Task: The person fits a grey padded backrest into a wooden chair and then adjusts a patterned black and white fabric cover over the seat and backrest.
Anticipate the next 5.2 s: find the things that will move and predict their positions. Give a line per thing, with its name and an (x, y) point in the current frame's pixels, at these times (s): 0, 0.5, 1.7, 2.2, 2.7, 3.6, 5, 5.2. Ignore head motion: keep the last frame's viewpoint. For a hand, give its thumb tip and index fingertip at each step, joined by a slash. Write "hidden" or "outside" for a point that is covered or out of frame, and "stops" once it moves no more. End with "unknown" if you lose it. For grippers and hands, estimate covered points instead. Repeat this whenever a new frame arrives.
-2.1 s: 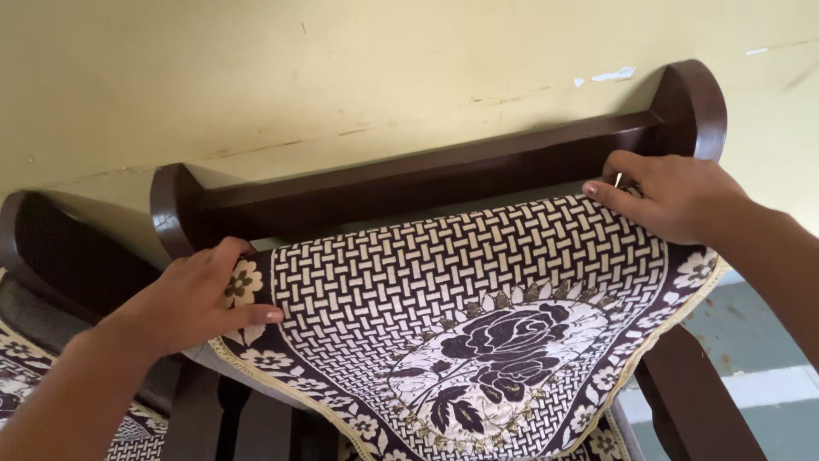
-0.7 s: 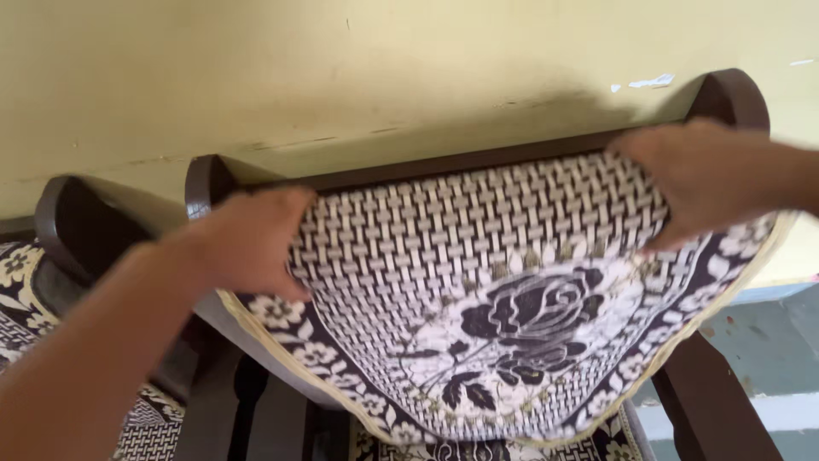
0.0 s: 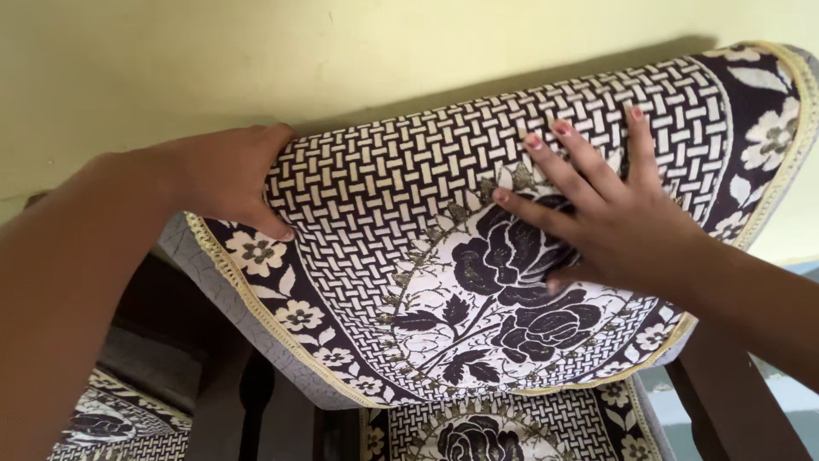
grey padded backrest cushion: (486, 237) (468, 236) (450, 261) (436, 268) (435, 276) (443, 287) stops
black and white rose-patterned backrest cover: (499, 243) (487, 242) (477, 265) (470, 271) (472, 278) (476, 293) stops
left hand: (288, 239)/(290, 144) (442, 390)/(438, 374) (329, 327)/(368, 314) (382, 415)/(420, 406) (375, 387)/(396, 362) (380, 395)/(400, 377) (375, 398)/(399, 376) (381, 395)/(402, 383)
right hand: (540, 295)/(495, 187) (552, 291)/(509, 204) (583, 341)/(556, 371) (583, 339)/(562, 375) (636, 335)/(598, 347) (616, 338)/(570, 340) (615, 347)/(587, 364) (616, 346)/(588, 365)

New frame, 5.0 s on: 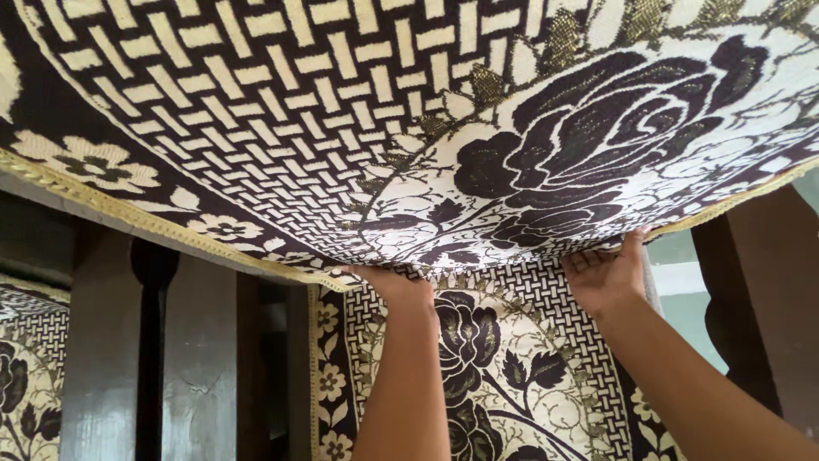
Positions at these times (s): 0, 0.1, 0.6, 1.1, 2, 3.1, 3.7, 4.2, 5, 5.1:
grey padded backrest cushion: (442, 134) (442, 132) (440, 134) (442, 125) (458, 74) (457, 92) (443, 114) (450, 111) (443, 79) (451, 72)
black and white rose-patterned backrest cover: (480, 147) (480, 145) (472, 147) (469, 131) (496, 95) (490, 101) (483, 120) (490, 131) (492, 95) (493, 89)
left hand: (338, 268)/(372, 244) (345, 264)/(374, 252) (343, 306)/(348, 261) (338, 275)/(348, 255) (133, 192)/(137, 202) (291, 270)/(317, 286) (325, 260)/(359, 274) (332, 252)/(355, 239) (321, 254)/(306, 265) (314, 250)/(301, 262)
right hand: (644, 227)/(596, 244) (645, 225)/(597, 246) (651, 224)/(603, 238) (698, 221)/(629, 244) outside (668, 220)/(652, 238) (649, 214)/(600, 258) (646, 214)/(602, 226) (667, 215)/(699, 241) (678, 212)/(706, 243)

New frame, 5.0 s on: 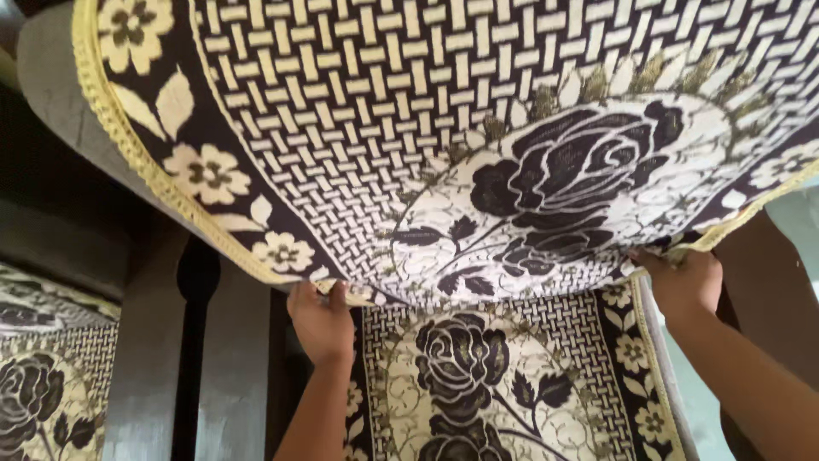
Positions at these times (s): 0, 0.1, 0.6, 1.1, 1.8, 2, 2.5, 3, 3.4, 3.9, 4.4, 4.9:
grey padded backrest cushion: (448, 147) (455, 143) (499, 134) (511, 113) (558, 106) (569, 110) (562, 132) (603, 108) (601, 127) (562, 148) (570, 128) (561, 166)
black and white rose-patterned backrest cover: (486, 160) (487, 156) (524, 142) (537, 112) (579, 103) (590, 115) (598, 137) (638, 115) (622, 134) (591, 155) (593, 137) (579, 171)
left hand: (347, 285)/(333, 294) (341, 282)/(330, 291) (216, 145)/(182, 140) outside (189, 7)/(166, 11) (158, 24)/outside (455, 203)/outside (456, 181)/(424, 9) (393, 70)/(324, 39) (166, 67)/(142, 112) (136, 97)/(117, 109) (198, 149)/(173, 140)
right hand: (630, 255)/(657, 276) (637, 253)/(661, 278) outside outside outside outside outside (647, 207)/outside (655, 227)/outside (610, 252)/(592, 2) (391, 313)/outside (360, 295)/(339, 59)

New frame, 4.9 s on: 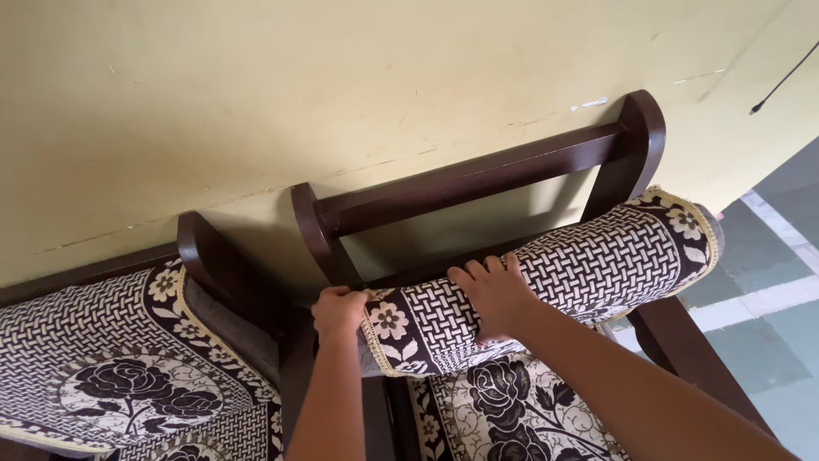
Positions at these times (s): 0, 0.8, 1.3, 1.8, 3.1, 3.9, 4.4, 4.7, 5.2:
grey padded backrest cushion: (531, 288) (533, 288) (524, 283) (526, 282) (513, 282) (501, 261) (504, 264) (501, 255) (497, 254)
black and white rose-patterned backrest cover: (537, 289) (536, 295) (535, 290) (559, 281) (567, 266) (557, 235) (558, 230) (550, 224) (540, 218)
left hand: (364, 297)/(345, 293) (424, 363)/(417, 275) (405, 338)/(412, 279) (471, 346)/(443, 276) (426, 319)/(420, 251) (414, 274)/(411, 215) (428, 283)/(412, 205) (423, 268)/(386, 192) (420, 258)/(386, 170)
right hand: (481, 348)/(452, 270) (482, 346)/(452, 268) (474, 352)/(435, 271) (478, 343)/(453, 269) (646, 267)/(604, 199) (635, 223)/(599, 159) (628, 226)/(592, 164) (611, 211)/(573, 143) (604, 202)/(566, 128)

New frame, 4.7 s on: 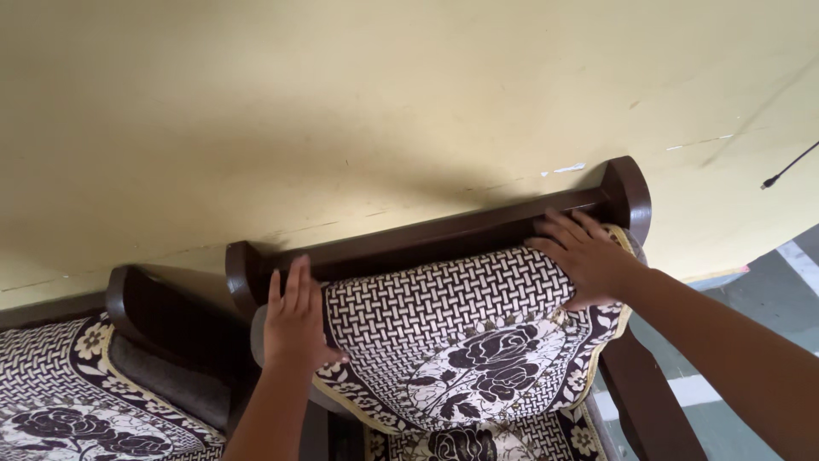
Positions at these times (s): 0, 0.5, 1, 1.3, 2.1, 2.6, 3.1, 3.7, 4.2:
grey padded backrest cushion: (454, 339) (450, 334) (449, 331) (453, 330) (447, 403) stops
black and white rose-patterned backrest cover: (467, 343) (462, 334) (467, 331) (469, 332) (472, 320) (465, 334) (461, 333) (458, 412) (458, 412)
black and white rose-patterned seat cover: (486, 444) (486, 444) (486, 444) (486, 444) (486, 444) (486, 444) (486, 444) outside outside
left hand: (343, 363)/(313, 274) (346, 348)/(317, 250) (324, 357)/(305, 280) (324, 349)/(311, 277) (412, 429)/(366, 421) (403, 457)/(398, 459) outside/(416, 459) outside outside
right hand: (561, 318)/(524, 236) (554, 306)/(517, 219) (574, 306)/(561, 217) (575, 305)/(556, 217) (537, 415)/(569, 386) (551, 432)/(552, 432) (526, 446)/(532, 430) outside/(569, 443) outside/(579, 459)

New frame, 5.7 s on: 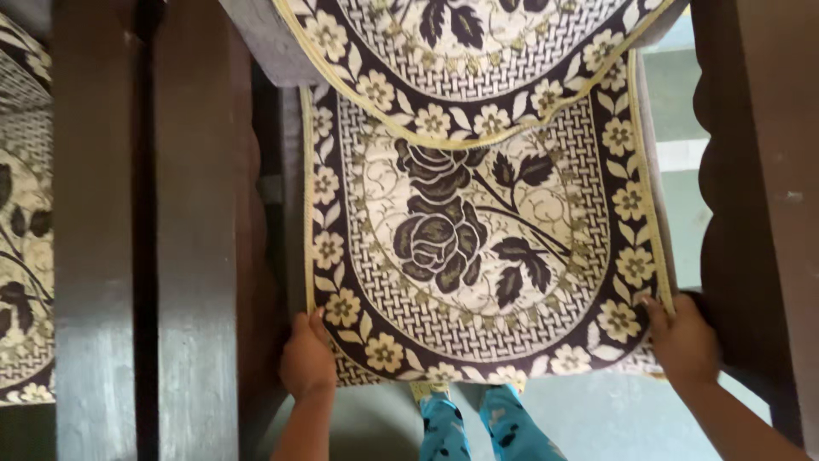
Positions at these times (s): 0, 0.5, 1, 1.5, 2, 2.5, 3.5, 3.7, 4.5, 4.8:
black and white rose-patterned seat cover: (480, 230) (492, 237) (441, 236) (439, 216) (453, 214) (456, 222) (470, 249) (486, 254) (505, 243) (511, 238)
left hand: (316, 311)/(312, 324) (345, 339)/(319, 331) (383, 265)/(360, 222) (355, 280)/(307, 251) (393, 371)/(408, 310) (377, 365)/(398, 333) (359, 390)/(319, 337) (348, 393)/(306, 365) (343, 361)/(348, 353) (326, 353)/(333, 351)
right hand: (643, 298)/(662, 312) (657, 340)/(679, 355) (540, 286)/(557, 250) (466, 377)/(450, 301) (456, 410)/(419, 354) (471, 385)/(450, 349) (617, 329)/(656, 311) (632, 340)/(689, 336) (680, 338)/(677, 344) (681, 360)/(669, 361)

